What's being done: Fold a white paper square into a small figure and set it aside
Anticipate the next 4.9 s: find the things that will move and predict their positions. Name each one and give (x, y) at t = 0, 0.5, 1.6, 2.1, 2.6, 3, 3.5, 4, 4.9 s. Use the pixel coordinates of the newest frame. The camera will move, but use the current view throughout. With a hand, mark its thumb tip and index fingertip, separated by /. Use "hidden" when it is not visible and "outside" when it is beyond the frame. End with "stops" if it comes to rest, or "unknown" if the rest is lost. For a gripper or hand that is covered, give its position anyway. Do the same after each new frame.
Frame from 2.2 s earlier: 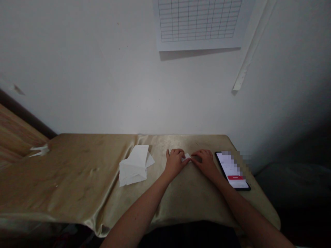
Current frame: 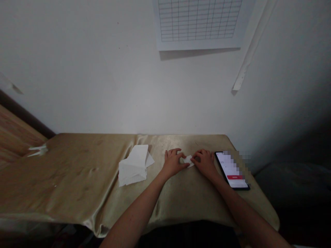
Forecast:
right hand: (192, 159)/(193, 159) (192, 158)/(193, 159) (192, 158)/(193, 157) (193, 157)/(193, 157) (194, 155)/(193, 156) (195, 155)/(194, 156) (193, 156)/(193, 156) (192, 159)/(192, 156) (190, 165)/(192, 157)

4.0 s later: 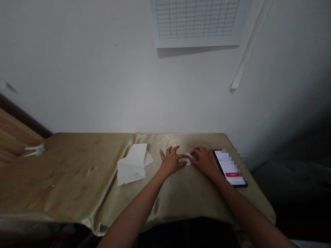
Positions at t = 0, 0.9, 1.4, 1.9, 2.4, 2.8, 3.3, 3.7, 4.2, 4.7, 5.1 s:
right hand: (191, 157)/(191, 155) (189, 164)/(191, 155) (193, 155)/(192, 155) (191, 159)/(191, 156) (188, 163)/(191, 156) (190, 160)/(191, 156) (192, 155)/(192, 156) (194, 154)/(192, 155) (193, 155)/(192, 155) (191, 159)/(191, 155) (189, 164)/(191, 155)

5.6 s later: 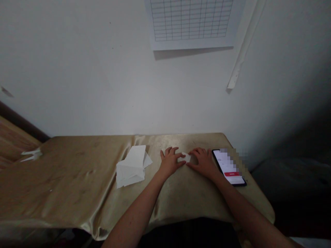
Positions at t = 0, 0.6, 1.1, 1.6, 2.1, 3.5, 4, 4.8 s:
left hand: (185, 163)/(185, 156) (182, 162)/(182, 156) (182, 158)/(182, 159) (181, 158)/(181, 158) (181, 158)/(181, 158) stops
right hand: (188, 163)/(189, 154) (191, 162)/(187, 156) (188, 161)/(187, 160) (189, 159)/(188, 162) (189, 158)/(188, 161) (188, 158)/(186, 158) stops

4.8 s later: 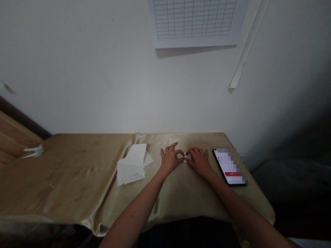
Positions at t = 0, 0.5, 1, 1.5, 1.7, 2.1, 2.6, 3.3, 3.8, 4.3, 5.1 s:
left hand: (183, 159)/(184, 156) (182, 158)/(183, 155) (181, 157)/(183, 155) (179, 156)/(183, 154) (180, 157)/(181, 154) (180, 157)/(181, 156) (180, 157)/(182, 156) (184, 163)/(182, 158) (186, 166)/(182, 157) (184, 162)/(182, 156) (180, 156)/(182, 155)
right hand: (187, 158)/(187, 155) (191, 160)/(185, 155) (193, 161)/(186, 155) (193, 160)/(185, 156) (191, 160)/(186, 158) stops

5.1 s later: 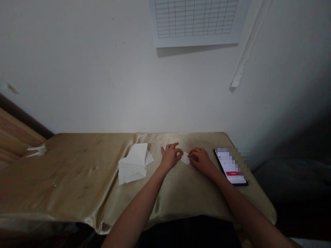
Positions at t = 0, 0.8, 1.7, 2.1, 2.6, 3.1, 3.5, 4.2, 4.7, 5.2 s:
small folded white paper: (185, 158) (185, 158) (184, 158) (184, 158) (186, 159) (186, 160) (187, 157) (190, 153) (186, 157) (186, 158)
left hand: (181, 156)/(183, 155) (181, 157)/(183, 155) (184, 162)/(183, 155) (186, 165)/(182, 155) (183, 158)/(182, 157) (184, 160)/(183, 155) (183, 156)/(182, 154) (180, 154)/(181, 150) (183, 157)/(184, 157) (184, 159)/(185, 154)

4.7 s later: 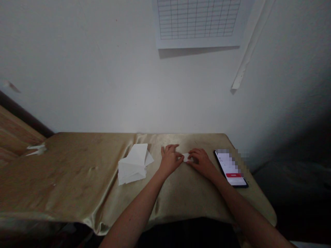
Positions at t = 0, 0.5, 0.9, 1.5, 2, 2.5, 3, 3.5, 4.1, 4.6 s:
left hand: (183, 158)/(184, 158) (184, 160)/(185, 155) (184, 161)/(184, 159) (183, 161)/(184, 158) (189, 167)/(185, 158) (185, 165)/(184, 157) (184, 162)/(184, 158) (184, 165)/(184, 156) (185, 166)/(184, 156) (187, 164)/(184, 157)
right hand: (188, 162)/(188, 160) (191, 159)/(188, 158) (190, 160)/(188, 157) (196, 160)/(188, 156) (193, 157)/(189, 156) (191, 160)/(188, 157) (191, 159)/(188, 159) stops

